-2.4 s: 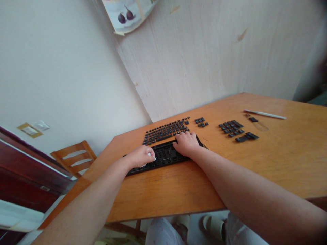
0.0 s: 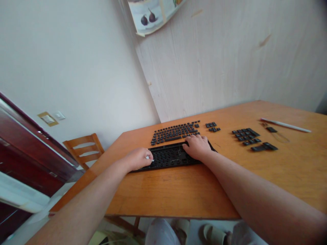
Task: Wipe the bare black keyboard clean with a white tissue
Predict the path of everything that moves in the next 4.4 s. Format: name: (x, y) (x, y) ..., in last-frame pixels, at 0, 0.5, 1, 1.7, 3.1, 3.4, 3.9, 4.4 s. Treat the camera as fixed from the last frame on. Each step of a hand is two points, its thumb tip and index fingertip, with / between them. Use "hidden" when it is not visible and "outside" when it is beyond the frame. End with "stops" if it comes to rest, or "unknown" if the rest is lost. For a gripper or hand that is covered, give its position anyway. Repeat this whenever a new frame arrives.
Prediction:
white tissue: (149, 159) (148, 159) (149, 159) (148, 150) (150, 154) stops
left hand: (149, 162)/(152, 163) (149, 162)/(152, 163) (149, 163)/(150, 163) (150, 153)/(152, 154) (149, 155)/(153, 156) (149, 155)/(154, 154) (151, 155)/(155, 151) (151, 155)/(152, 154)

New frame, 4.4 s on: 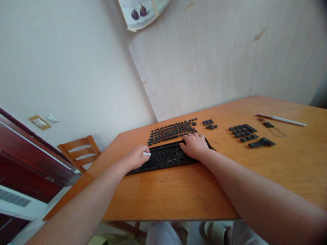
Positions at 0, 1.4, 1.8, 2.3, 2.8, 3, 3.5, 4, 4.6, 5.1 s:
white tissue: (147, 154) (149, 158) (144, 164) (149, 162) (144, 163) (148, 160) (146, 163) (144, 167) (149, 165) (142, 161)
left hand: (148, 156)/(149, 155) (148, 160)/(149, 163) (148, 161)/(149, 164) (150, 162)/(150, 166) (148, 161)/(148, 163) (148, 162)/(150, 163) (151, 163)/(150, 169) (150, 164)/(149, 165) (150, 165)/(149, 170) (148, 155)/(147, 157)

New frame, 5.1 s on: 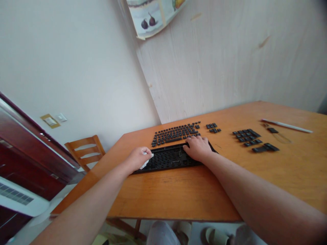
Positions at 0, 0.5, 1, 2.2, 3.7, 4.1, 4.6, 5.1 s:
white tissue: (146, 161) (152, 151) (153, 151) (157, 155) (153, 160) (151, 163) (156, 163) (155, 163)
left hand: (152, 155)/(151, 157) (153, 154)/(154, 154) (153, 153)/(153, 156) (156, 156)/(156, 161) (156, 161)/(156, 164) (155, 160)/(156, 163) (157, 162)/(156, 166) (156, 163)/(157, 167)

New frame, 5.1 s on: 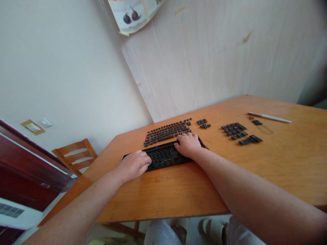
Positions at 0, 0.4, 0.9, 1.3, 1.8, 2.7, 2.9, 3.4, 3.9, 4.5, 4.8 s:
white tissue: (147, 164) (146, 164) (147, 163) (144, 166) (146, 150) (149, 152) (151, 153) (150, 156) (151, 159) stops
left hand: (148, 164)/(149, 167) (147, 165)/(149, 166) (147, 164)/(150, 165) (147, 165)/(149, 168) (147, 152)/(150, 153) (149, 154)/(151, 156) (150, 153)/(152, 157) (151, 157)/(151, 160) (151, 158)/(152, 163) (150, 161)/(154, 158) (150, 161)/(154, 158)

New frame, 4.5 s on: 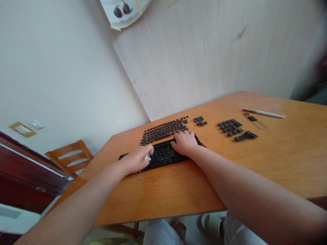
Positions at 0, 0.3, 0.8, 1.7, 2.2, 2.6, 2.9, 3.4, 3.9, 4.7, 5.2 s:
white tissue: (147, 159) (148, 159) (150, 161) (148, 162) (148, 160) (151, 160) (151, 160) (142, 165) (141, 166) (112, 167) (119, 168)
left hand: (147, 161)/(151, 157) (147, 160)/(151, 158) (147, 161)/(153, 162) (149, 163)/(151, 161) (149, 163)/(151, 160) (154, 161)/(153, 158) (154, 161)/(154, 158) (143, 165)/(145, 161) (142, 167)/(144, 162) (115, 163)/(116, 161) (124, 163)/(125, 163)

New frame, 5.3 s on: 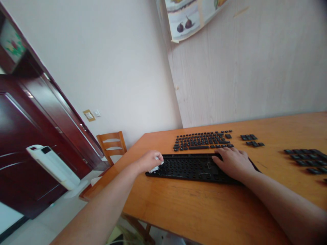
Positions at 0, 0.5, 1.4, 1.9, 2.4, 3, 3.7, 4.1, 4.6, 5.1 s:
white tissue: (156, 165) (158, 166) (157, 164) (151, 164) (153, 165) (163, 161) (154, 161) (156, 162) (161, 163) (173, 159)
left hand: (160, 163)/(162, 163) (160, 167)/(163, 166) (157, 163)/(159, 165) (150, 163)/(151, 164) (153, 164)/(154, 166) (163, 160)/(164, 162) (152, 160)/(152, 162) (155, 160)/(155, 163) (159, 160)/(160, 163) (171, 159)/(172, 162)

